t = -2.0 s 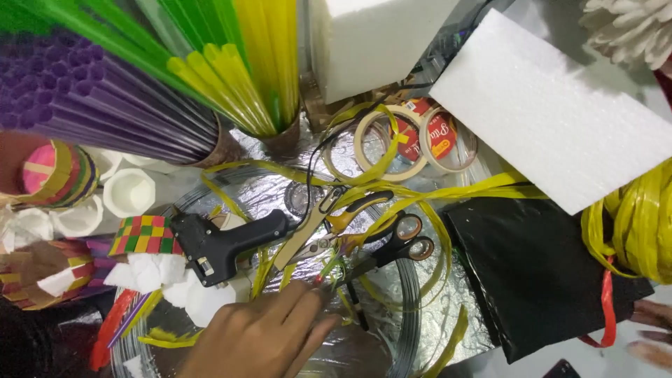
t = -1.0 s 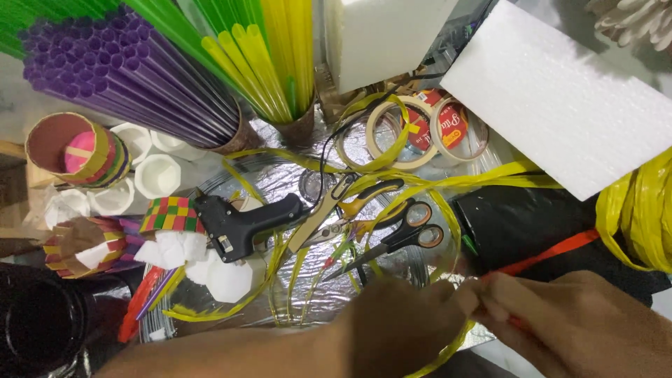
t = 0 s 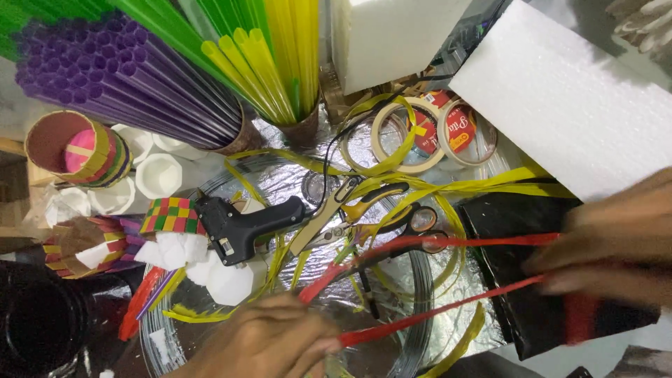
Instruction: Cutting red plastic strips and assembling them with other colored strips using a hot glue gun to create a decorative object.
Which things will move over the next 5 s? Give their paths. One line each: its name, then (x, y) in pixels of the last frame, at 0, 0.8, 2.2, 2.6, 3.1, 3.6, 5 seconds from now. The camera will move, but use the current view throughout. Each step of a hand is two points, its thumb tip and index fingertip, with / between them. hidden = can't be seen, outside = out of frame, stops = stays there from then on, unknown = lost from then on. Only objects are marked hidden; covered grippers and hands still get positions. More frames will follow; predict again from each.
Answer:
long red plastic strip: (420, 244) (370, 227) (312, 178) (309, 169) (309, 172) (309, 163) (310, 158)
black-handled scissors: (399, 239) (399, 239) (399, 239) (399, 239) (386, 251) (458, 257) (382, 286)
left hand: (339, 344)/(323, 345) (290, 355)/(269, 361) (335, 300)/(339, 295) (282, 299)/(297, 285) (318, 279)/(309, 297) (321, 275)/(325, 273) (348, 285)/(349, 227)
right hand: (507, 297)/(494, 288) (532, 252)/(534, 243) (425, 243)/(409, 238) (460, 217)/(441, 193) (416, 251)/(405, 249) (498, 301)/(446, 241) (422, 328)/(369, 283)

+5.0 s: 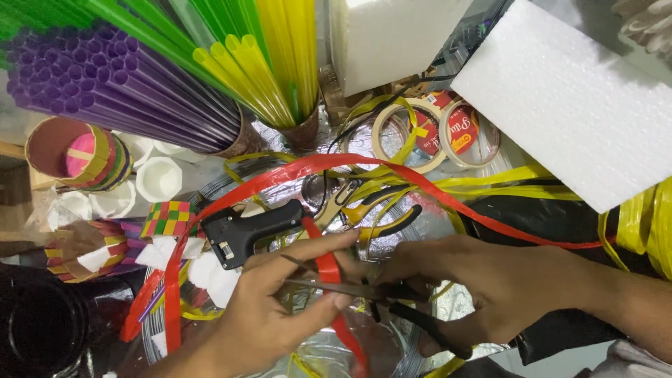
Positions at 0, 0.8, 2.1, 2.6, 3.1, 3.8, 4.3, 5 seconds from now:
long red plastic strip: (310, 164) (310, 163) (317, 198) (422, 224) (604, 271) (576, 160) (568, 129) (536, 114)
short red plastic strip: hidden hidden (354, 314) (188, 294) (314, 258) (301, 263) (310, 260) (244, 295)
black-handled scissors: (383, 295) (407, 316) (402, 259) stops
purple and green fringed straw flower: (353, 271) (353, 271) (353, 271) (353, 271) (353, 271) (353, 271) (342, 275) (322, 288)
left hand: (349, 295)/(349, 236) (352, 308)/(345, 339) (334, 377)/(373, 345) outside/(219, 371) (315, 305)/(343, 265) (297, 307)/(330, 275) (295, 316)/(318, 301) (282, 329)/(290, 321)
right hand: (424, 338)/(370, 291) (458, 351)/(404, 304) (377, 205)/(360, 174) unknown

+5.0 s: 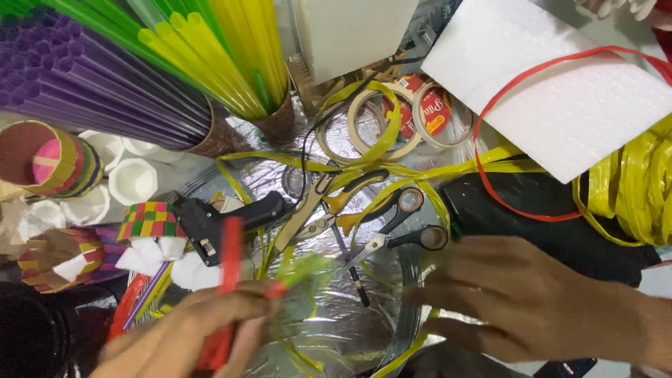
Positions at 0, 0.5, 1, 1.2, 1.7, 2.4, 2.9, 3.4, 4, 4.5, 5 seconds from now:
short red plastic strip: (226, 289) (288, 247) (333, 202) (335, 222) (320, 235) (331, 256) (310, 241) (312, 242) (309, 243) (317, 242) (314, 245)
purple and green fringed straw flower: (299, 272) (333, 245) (279, 201) (289, 197) (324, 212) hidden hidden hidden hidden hidden hidden
left hand: (267, 319)/(274, 310) (313, 284)/(298, 271) (281, 243)/(293, 219) (283, 238)/(277, 236) (317, 259)/(320, 250) (315, 275)/(306, 235) (306, 254)/(307, 244) (311, 252)/(312, 233) (303, 252)/(308, 231) (304, 249)/(306, 239) (315, 251)/(312, 235)
right hand: (426, 328)/(401, 292) (319, 235)/(289, 192) (351, 185)/(359, 171) (342, 218)/(338, 196) (324, 229)/(333, 223) (323, 251)/(325, 235) (322, 252)/(325, 234) (329, 245)/(315, 231) (325, 246)/(319, 232) (328, 236)/(329, 231) (321, 240)/(325, 231)

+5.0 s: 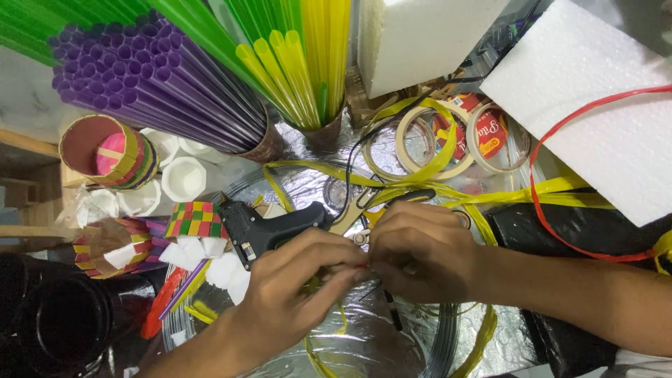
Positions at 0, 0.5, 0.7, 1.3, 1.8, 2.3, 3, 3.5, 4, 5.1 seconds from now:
short red plastic strip: (362, 267) (363, 273) (363, 271) (371, 260) (358, 275) (368, 265) (374, 288) (363, 271) (359, 275) (400, 227)
left hand: (363, 272)/(361, 256) (362, 274)/(358, 263) (361, 274)/(354, 266) (349, 265)/(356, 252) (371, 281)/(355, 252) (344, 264)/(335, 234) (360, 276)/(354, 249) (337, 272)/(336, 255) (353, 272)/(350, 257) (388, 274)/(362, 268)
right hand: (370, 261)/(376, 254) (365, 272)/(372, 260) (372, 274)/(372, 261) (372, 256)/(378, 249) (365, 277)/(366, 260) (372, 262)/(379, 251) (365, 271)/(361, 260) (363, 268)/(362, 251) (362, 274)/(363, 269) (392, 236)/(425, 237)

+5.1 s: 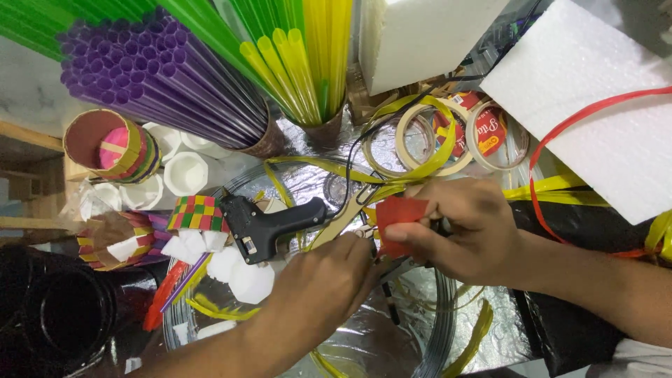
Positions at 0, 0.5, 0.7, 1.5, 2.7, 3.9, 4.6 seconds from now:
short red plastic strip: (398, 223) (464, 214) (383, 260) (386, 204) (393, 191) (404, 202) (418, 207)
purple and green fringed straw flower: (370, 233) (343, 231) (339, 220) (375, 232) (371, 218) (383, 233) (394, 235)
left hand: (386, 269)/(361, 263) (352, 267)/(349, 251) (349, 263)/(344, 242) (364, 269)/(346, 205) (356, 260)/(341, 239) (359, 264)/(353, 251) (359, 262)/(358, 249)
right hand: (390, 231)/(422, 233) (437, 249)/(436, 236) (377, 278)/(377, 263) (382, 233)/(372, 218) (381, 243)/(380, 204) (373, 253)/(370, 226) (380, 261)/(401, 222)

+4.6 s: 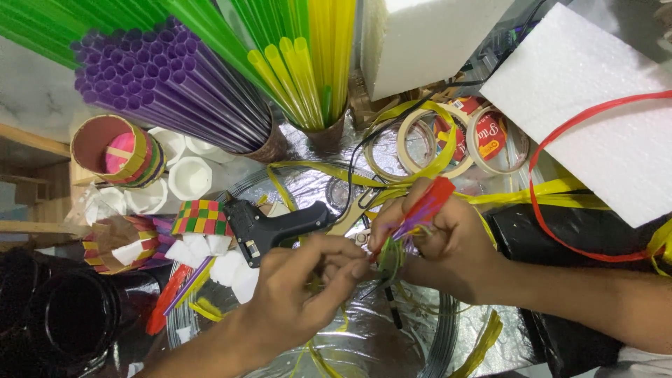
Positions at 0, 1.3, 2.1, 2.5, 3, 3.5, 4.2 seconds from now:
short red plastic strip: (420, 212) (413, 230) (417, 233) (422, 233) (394, 216) (405, 206) (390, 187)
purple and green fringed straw flower: (397, 239) (389, 253) (391, 252) (404, 256) (392, 245) (377, 245) (366, 227)
left hand: (362, 266)/(360, 253) (366, 272)/(370, 278) (365, 277)/(363, 302) (365, 278)/(372, 255) (356, 270)/(361, 239) (354, 260)/(363, 243) (348, 259)/(357, 225)
right hand: (383, 266)/(403, 227) (375, 273)/(371, 252) (374, 283)/(385, 269) (377, 274)/(375, 261) (381, 267)/(371, 228) (381, 254)/(372, 237) (388, 226)/(394, 222)

